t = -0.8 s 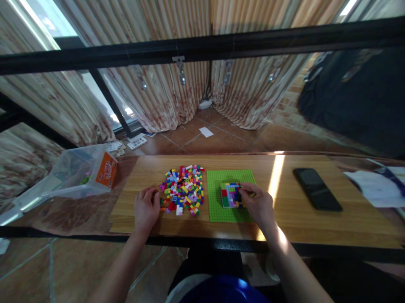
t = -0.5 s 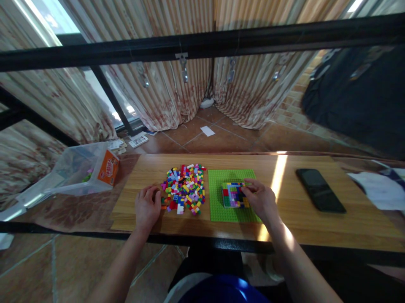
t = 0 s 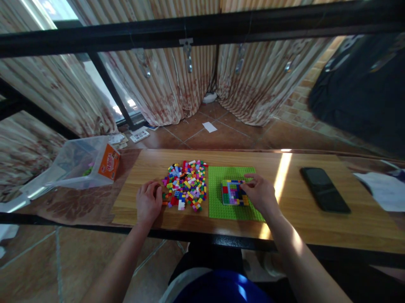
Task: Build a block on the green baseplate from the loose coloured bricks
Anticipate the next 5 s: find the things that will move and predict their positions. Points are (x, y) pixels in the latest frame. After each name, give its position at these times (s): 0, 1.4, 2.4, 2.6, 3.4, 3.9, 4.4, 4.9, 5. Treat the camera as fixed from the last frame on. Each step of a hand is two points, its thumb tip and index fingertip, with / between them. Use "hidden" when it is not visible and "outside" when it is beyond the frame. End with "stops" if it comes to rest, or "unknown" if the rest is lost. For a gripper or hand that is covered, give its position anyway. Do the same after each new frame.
small purple brick: hidden hidden (228, 196) (249, 194) (246, 182) (247, 181) (246, 180) stops
right hand: (243, 184)/(243, 178) (227, 200)/(224, 196) (229, 199)/(227, 195) (250, 195)/(249, 191) (248, 186)/(245, 181) (249, 183)/(247, 180) (247, 181)/(249, 179) (244, 182)/(246, 180) (243, 182)/(246, 180)

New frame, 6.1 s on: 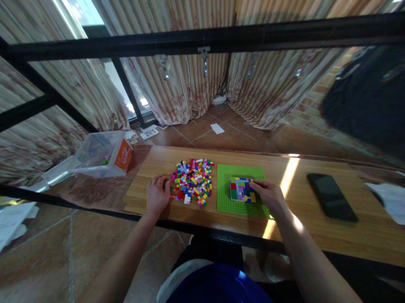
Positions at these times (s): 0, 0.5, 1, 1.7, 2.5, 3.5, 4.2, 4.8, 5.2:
small dark brick: hidden hidden hidden (212, 197) (253, 189) (255, 184) hidden hidden hidden
right hand: (250, 183)/(250, 182) (220, 201)/(219, 198) (210, 204)/(207, 204) (216, 197)/(211, 198) (254, 190)/(251, 188) (255, 183)/(259, 178) unknown

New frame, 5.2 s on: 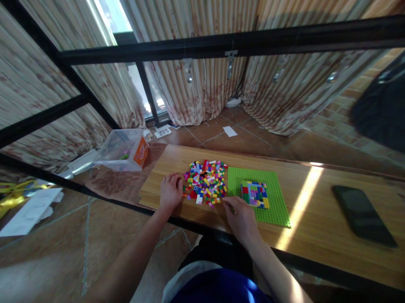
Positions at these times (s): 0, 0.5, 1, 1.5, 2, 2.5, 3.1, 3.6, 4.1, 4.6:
small yellow brick: hidden hidden hidden hidden hidden hidden (222, 198) (222, 194) (258, 198) (270, 190)
right hand: (227, 203)/(221, 201) (219, 203)/(217, 203) (224, 203)/(218, 204) (224, 205)/(216, 204) (219, 202)/(213, 205) (220, 200)/(215, 206) (225, 199)/(219, 198) (224, 199)/(219, 196) (262, 200)/(260, 196) (270, 190)/(270, 186)

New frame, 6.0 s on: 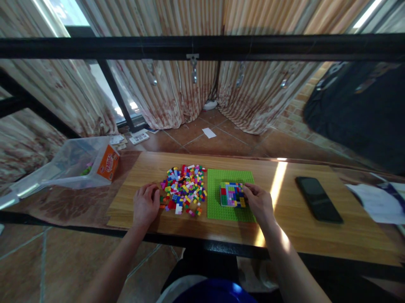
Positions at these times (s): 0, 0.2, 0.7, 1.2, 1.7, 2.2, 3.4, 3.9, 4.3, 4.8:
small pink brick: hidden hidden hidden hidden hidden (206, 209) (244, 195) (246, 196) (244, 194) (239, 192)
right hand: (243, 186)/(243, 185) (242, 186)/(243, 185) (251, 186)/(247, 187) (202, 217)/(198, 213) (191, 213)/(190, 215) (207, 212)/(203, 214) (244, 195)/(243, 194) (247, 196)/(246, 196) (245, 194)/(243, 194) (240, 193)/(238, 192)

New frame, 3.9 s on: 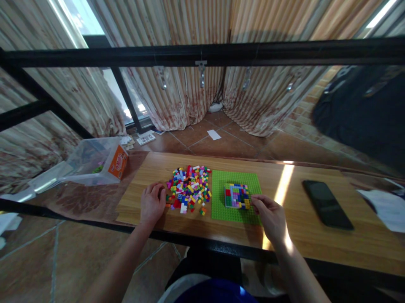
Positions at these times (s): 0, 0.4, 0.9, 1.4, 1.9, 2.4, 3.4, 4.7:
small pink brick: (251, 198) (249, 196) (244, 193) (244, 192) (245, 192) (245, 192) (249, 195) (249, 193)
right hand: (252, 198)/(251, 198) (250, 196)/(248, 196) (245, 195)/(243, 193) (246, 194)/(243, 194) (246, 191)/(247, 192) (246, 190)/(247, 191) (251, 196)/(251, 195) (250, 192)/(250, 190)

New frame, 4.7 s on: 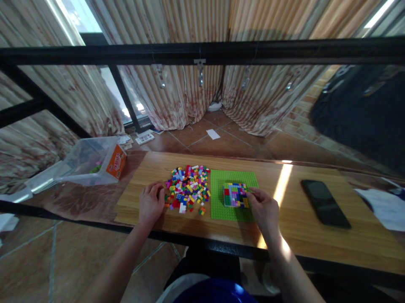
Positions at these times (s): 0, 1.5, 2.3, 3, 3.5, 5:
right hand: (248, 192)/(249, 190) (204, 217)/(204, 211) (205, 215)/(202, 214) (203, 216)/(200, 215) (204, 213)/(200, 214) (204, 211)/(201, 210)

